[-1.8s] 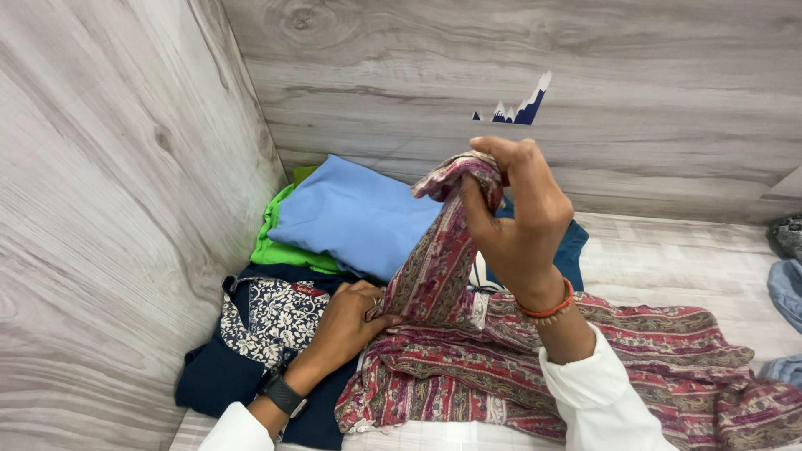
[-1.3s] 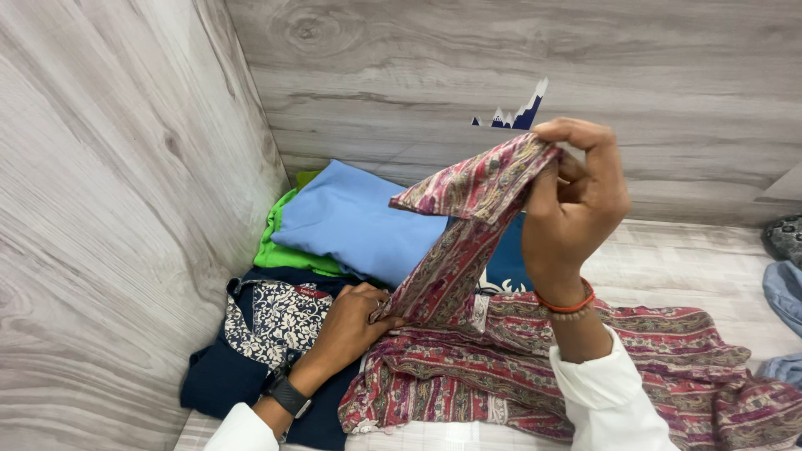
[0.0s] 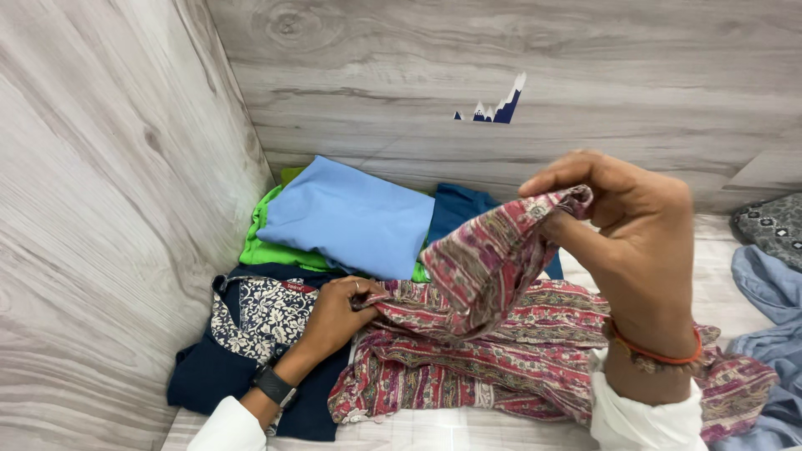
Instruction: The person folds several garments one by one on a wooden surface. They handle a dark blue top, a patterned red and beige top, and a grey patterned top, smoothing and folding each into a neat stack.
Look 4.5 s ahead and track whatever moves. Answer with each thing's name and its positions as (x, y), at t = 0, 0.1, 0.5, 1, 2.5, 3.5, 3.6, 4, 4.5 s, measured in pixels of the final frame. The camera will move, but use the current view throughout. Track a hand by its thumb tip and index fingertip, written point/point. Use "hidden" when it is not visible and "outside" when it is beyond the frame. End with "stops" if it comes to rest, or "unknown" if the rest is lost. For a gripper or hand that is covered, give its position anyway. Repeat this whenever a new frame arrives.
red and beige patterned top: (514, 345) (516, 344) (530, 358) (536, 359) (521, 359) (536, 348) (535, 346) (522, 346) (509, 351)
left hand: (376, 308)/(383, 293) (373, 304)/(380, 293) (361, 294)/(364, 303) (407, 298)/(396, 290) (367, 313)/(374, 294) (513, 360)/(526, 319) (535, 374)/(542, 322) (518, 377)/(512, 319) (517, 375)/(511, 320)
right hand: (543, 213)/(534, 187) (578, 220)/(576, 197) (648, 304)/(648, 290) (548, 361)/(559, 332) (590, 336)/(593, 299) (551, 351)/(558, 304) (567, 341)/(576, 298) (630, 323)/(670, 303) (621, 328)/(636, 324)

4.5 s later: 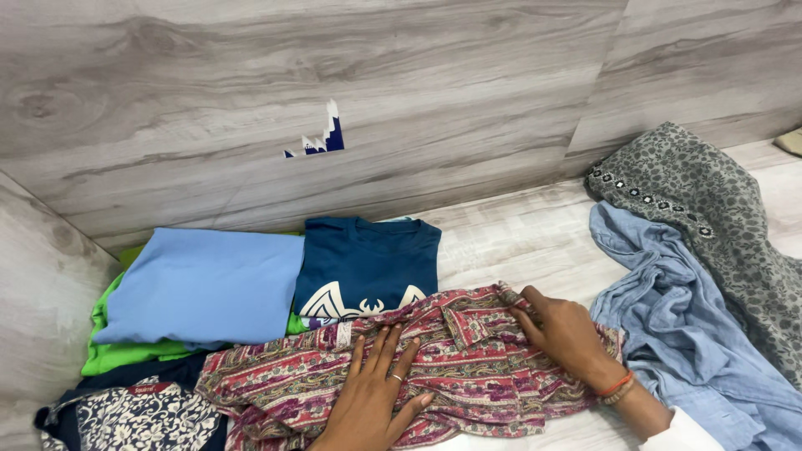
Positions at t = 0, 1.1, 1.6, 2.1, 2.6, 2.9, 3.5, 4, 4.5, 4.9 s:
red and beige patterned top: (420, 370) (372, 400) (364, 401) (481, 375) (479, 379) (407, 398) (384, 408) (406, 408) (413, 402) (412, 400)
left hand: (428, 396)/(412, 339) (347, 392)/(345, 363) (445, 425)/(430, 358) (417, 426)/(398, 364) (389, 406)/(378, 360) (328, 374)/(357, 357) (358, 397)/(334, 353) (426, 441)/(393, 367) outside/(395, 366) outside/(396, 365)
right hand: (516, 310)/(528, 301) (438, 332)/(455, 308) (461, 384)/(452, 348) (555, 306)/(546, 307) (537, 314)/(529, 292) (420, 406)/(403, 354) (388, 427)/(387, 364) (404, 400)/(413, 332) (430, 375)/(442, 326) (428, 394)/(426, 360)

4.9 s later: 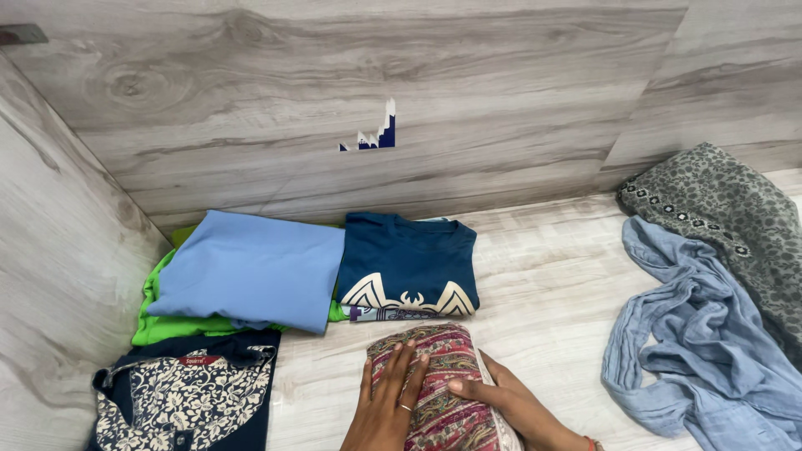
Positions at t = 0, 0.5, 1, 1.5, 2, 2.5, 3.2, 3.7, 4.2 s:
red and beige patterned top: (436, 388) (482, 347) (428, 393) (441, 396) (437, 406) (420, 415) (113, 447) (153, 426) (141, 433)
left hand: (449, 441)/(420, 355) (405, 397)/(384, 338) (366, 354)/(374, 334) (401, 378)/(386, 341) (405, 379)/(395, 346) (393, 358)/(389, 324) (53, 389)/(2, 348) (174, 372)/(162, 343) (172, 377)/(156, 347)
right hand: (457, 381)/(451, 352) (505, 351)/(511, 258) (452, 442)/(408, 382) (462, 360)/(464, 322) (450, 391)/(449, 339) (442, 384)/(436, 350) (166, 396)/(159, 314) (181, 430)/(180, 360) (193, 425)/(187, 359)

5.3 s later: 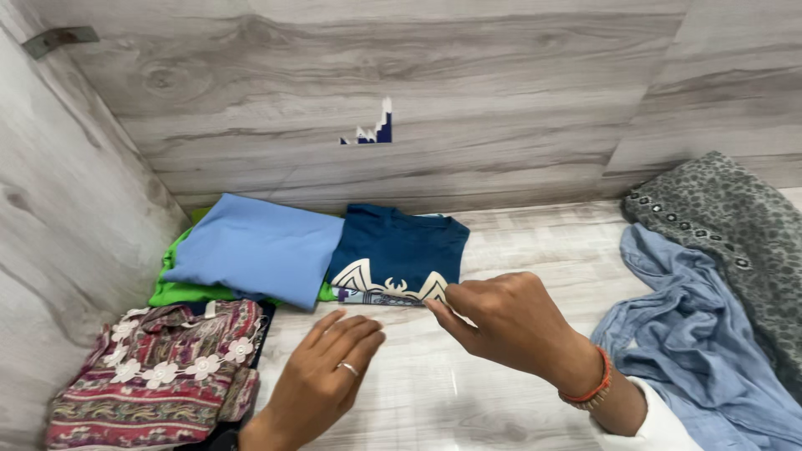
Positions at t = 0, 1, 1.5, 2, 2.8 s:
grey patterned top: (727, 228) outside (613, 283) (625, 286) (373, 316)
left hand: (365, 360)/(376, 337) (672, 370)/(657, 315) (598, 256)/(601, 250) (614, 231)/(604, 195) (408, 372)/(430, 341)
right hand: (429, 309)/(465, 318) outside (578, 249)/(573, 211) (630, 235)/(629, 200) (491, 343)/(493, 297)

